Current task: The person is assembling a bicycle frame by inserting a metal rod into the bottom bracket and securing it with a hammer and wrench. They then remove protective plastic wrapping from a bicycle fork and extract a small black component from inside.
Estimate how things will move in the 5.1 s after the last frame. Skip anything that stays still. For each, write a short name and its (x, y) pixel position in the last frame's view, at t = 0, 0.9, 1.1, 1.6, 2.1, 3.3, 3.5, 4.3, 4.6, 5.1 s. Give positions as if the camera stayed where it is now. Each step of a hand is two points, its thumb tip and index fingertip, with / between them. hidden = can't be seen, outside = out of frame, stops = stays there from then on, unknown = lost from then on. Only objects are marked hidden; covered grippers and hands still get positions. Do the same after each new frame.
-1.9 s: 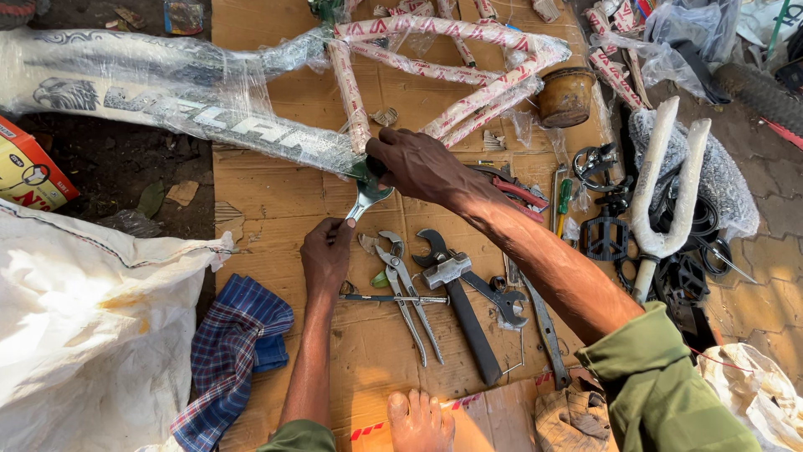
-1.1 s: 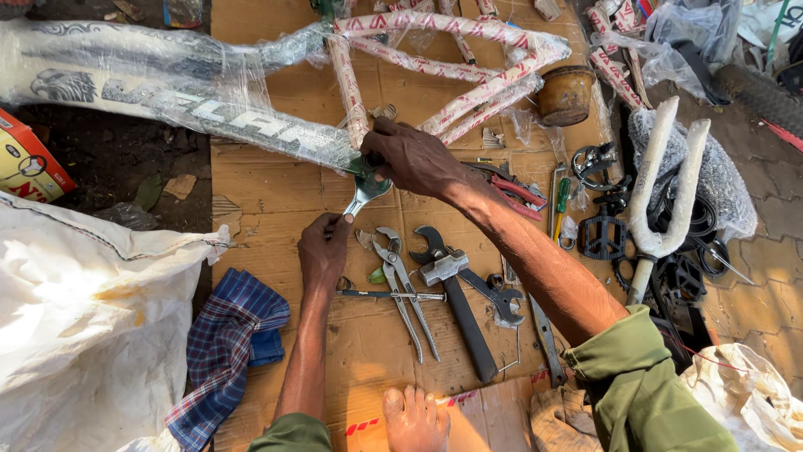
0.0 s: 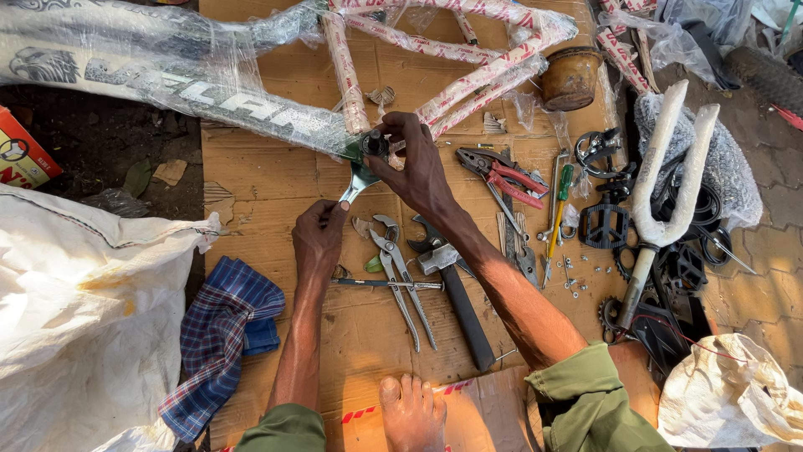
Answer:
silver slip-joint pliers: (399, 274) (399, 274) (399, 274) (399, 274) (399, 274) (414, 285) (432, 319) (434, 213) (436, 215) (399, 187)
left hand: (346, 203)/(344, 214) (346, 201)/(344, 211) (346, 202)/(343, 212) (340, 195)/(336, 201) (339, 159)/(333, 164) (384, 170)/(360, 155) (392, 197)/(372, 206) (417, 206)/(424, 209) (383, 193)/(385, 199) (346, 193)/(348, 212)
right hand: (367, 162)/(385, 121) (347, 163)/(379, 142) (391, 149)/(399, 155) (418, 169)/(401, 171) (422, 174)/(403, 175) (428, 325)/(478, 271) (440, 345)/(437, 312) (443, 263)/(433, 260) (439, 262)/(422, 251) (425, 214)/(397, 207)

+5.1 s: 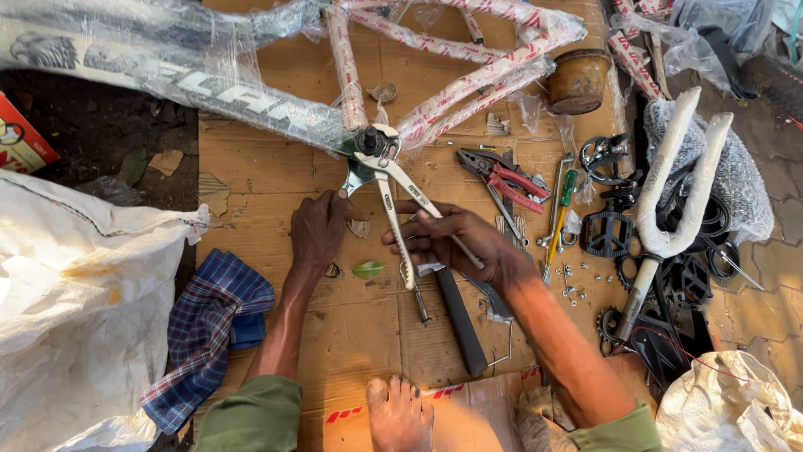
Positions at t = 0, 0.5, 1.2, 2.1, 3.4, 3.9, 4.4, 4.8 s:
silver slip-joint pliers: (397, 186) (376, 191) (363, 192) (505, 248) stops
black-handled hammer: (454, 305) (454, 305) (454, 305) (449, 302) (440, 335) (437, 335) (437, 335) (444, 348)
black double-ended spanner: (464, 269) (464, 269) (464, 269) (464, 269) (398, 247) (328, 139) (322, 138) (314, 131)
left hand: (343, 190)/(345, 209) (350, 198)/(341, 209) (350, 211)/(337, 218) (379, 212)/(372, 200) (359, 237)/(361, 233) (280, 123)/(246, 135) (266, 118)/(241, 129) (266, 113)/(243, 119)
right hand: (421, 214)/(393, 206) (378, 218)/(354, 234) (348, 224)/(328, 232) (435, 316)/(453, 297) (428, 346)/(437, 318) (428, 344)/(438, 319) (428, 344)/(440, 318) (434, 344)/(431, 333)

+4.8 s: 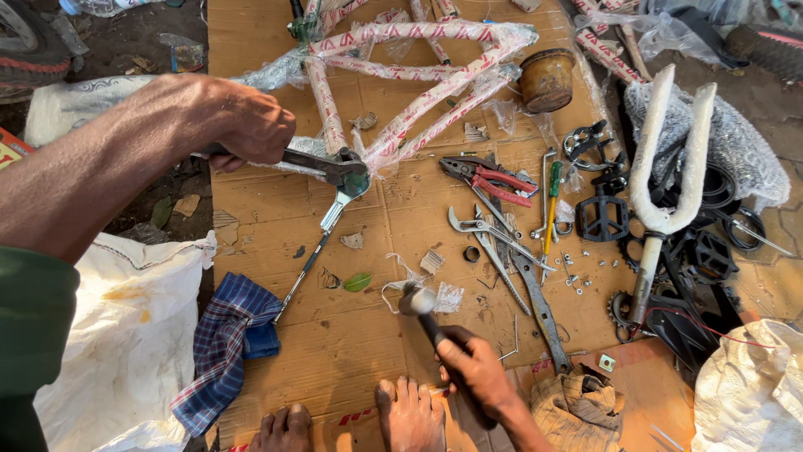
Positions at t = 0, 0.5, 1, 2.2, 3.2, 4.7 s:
black-handled hammer: (439, 342) (494, 202) (420, 242) (370, 249) (447, 233) (454, 285)
black double-ended spanner: (301, 159) (302, 157) (295, 170) (287, 163) (304, 159) (398, 278)
left hand: (264, 153)/(244, 160) (262, 141)/(242, 148) (249, 158)/(223, 159) (274, 228)/(264, 225) (317, 434)/(306, 409) (392, 300)/(366, 312)
right hand: (439, 345)/(438, 336) (457, 177)/(482, 172) (396, 253)/(411, 247) (351, 261)/(366, 252) (423, 240)/(436, 235) (409, 278)/(411, 263)

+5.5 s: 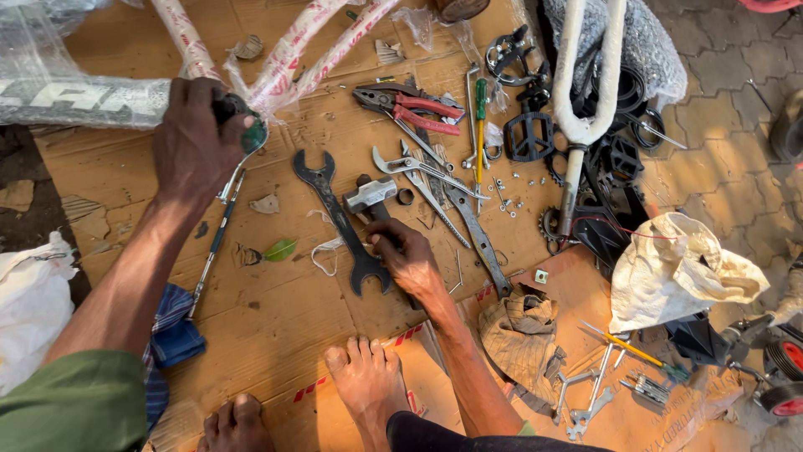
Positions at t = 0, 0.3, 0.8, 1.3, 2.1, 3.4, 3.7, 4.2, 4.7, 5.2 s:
black crank arm: hidden hidden hidden hidden hidden (529, 208) (277, 202) (295, 216) (279, 241) (278, 233)
small silver cotter pin: hidden hidden hidden hidden hidden hidden hidden hidden (361, 189) (337, 184)
left hand: (250, 120)/(216, 96) (224, 162)/(201, 172) (239, 178)/(235, 201) (235, 180)/(232, 198) (233, 167)/(246, 192) (244, 161)/(225, 170) (288, 169)/(288, 182) (300, 223)/(292, 214) (349, 186)/(349, 183) (328, 176)/(325, 178)
right hand: (376, 237)/(370, 231) (409, 226)/(402, 220) (550, 220)/(575, 212) (541, 206)/(556, 201) (566, 173)/(581, 182) (536, 184)/(531, 180) (445, 194)/(441, 185) (486, 161)/(486, 155) (374, 184)/(367, 175) (355, 196)/(363, 175)

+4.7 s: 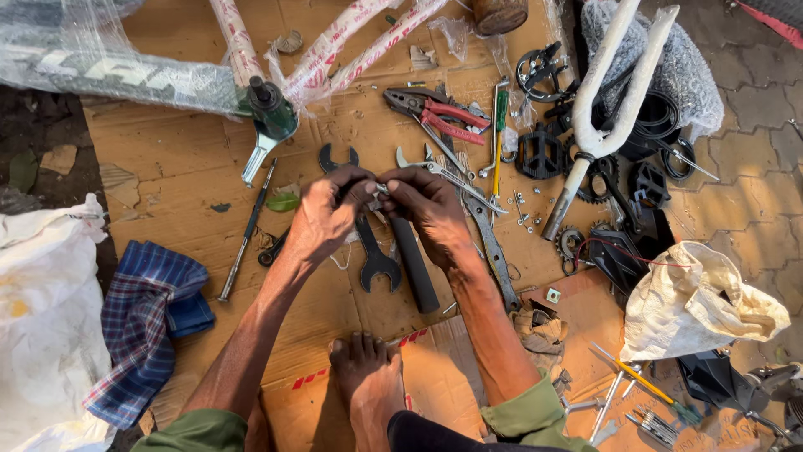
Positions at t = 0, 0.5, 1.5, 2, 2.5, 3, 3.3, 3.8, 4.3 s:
black crank arm: (295, 232) (295, 224) (292, 226) (292, 231) (301, 200) (227, 96) (211, 81) (224, 58) (248, 43)
small silver cotter pin: (380, 190) (358, 182) (352, 191) (344, 212) (331, 230) stops
left hand: (369, 186)/(369, 182) (349, 173)/(346, 175) (341, 180)/(340, 187) (330, 192)/(327, 213) (305, 197)/(298, 199) (238, 89)/(229, 109) (218, 75)/(214, 89) (226, 65)/(238, 62) (253, 44)/(248, 27)
right hand: (393, 186)/(387, 176) (373, 196)/(384, 176) (361, 191)/(358, 196) (352, 215)/(349, 212) (338, 231)/(336, 222) stops

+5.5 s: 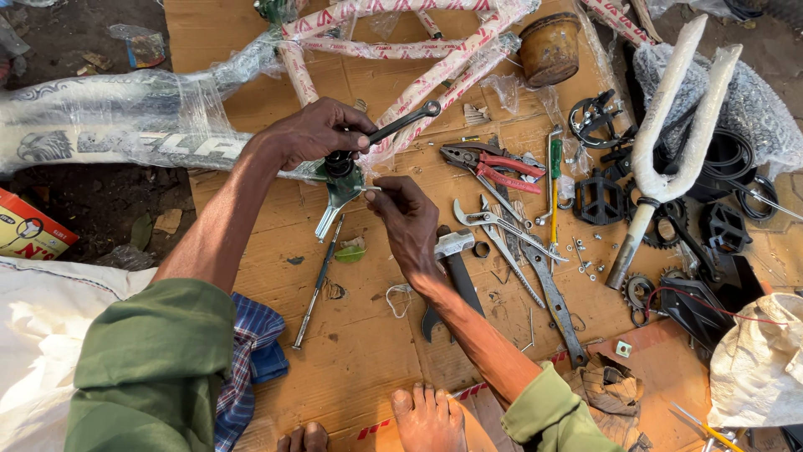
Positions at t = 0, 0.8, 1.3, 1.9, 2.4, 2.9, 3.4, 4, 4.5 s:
black-handled hammer: (464, 284) (464, 284) (464, 284) (464, 284) (464, 284) (464, 284) (464, 284) (465, 289) (487, 213)
black crank arm: (391, 128) (391, 129) (391, 128) (394, 131) (396, 132) (330, 116) (312, 114) (316, 116) (318, 118)
small silver cotter pin: (373, 190) (355, 170) (351, 169) (349, 168) (348, 168) hidden hidden hidden hidden
left hand: (368, 147)/(377, 141) (374, 145)/(382, 138) (370, 147)/(378, 139) (378, 143)/(376, 141) (394, 137)/(387, 135) (338, 86)/(336, 100) (311, 83)/(314, 98) (282, 48)/(302, 65) (288, 43)/(305, 63)
right hand: (370, 196)/(374, 186) (362, 183)/(365, 178) (362, 175)/(359, 174) (349, 177)/(354, 162) (342, 174)/(352, 158) (351, 158)/(353, 159) (330, 170)/(349, 142) (450, 293)/(469, 268) (475, 219)/(491, 196)

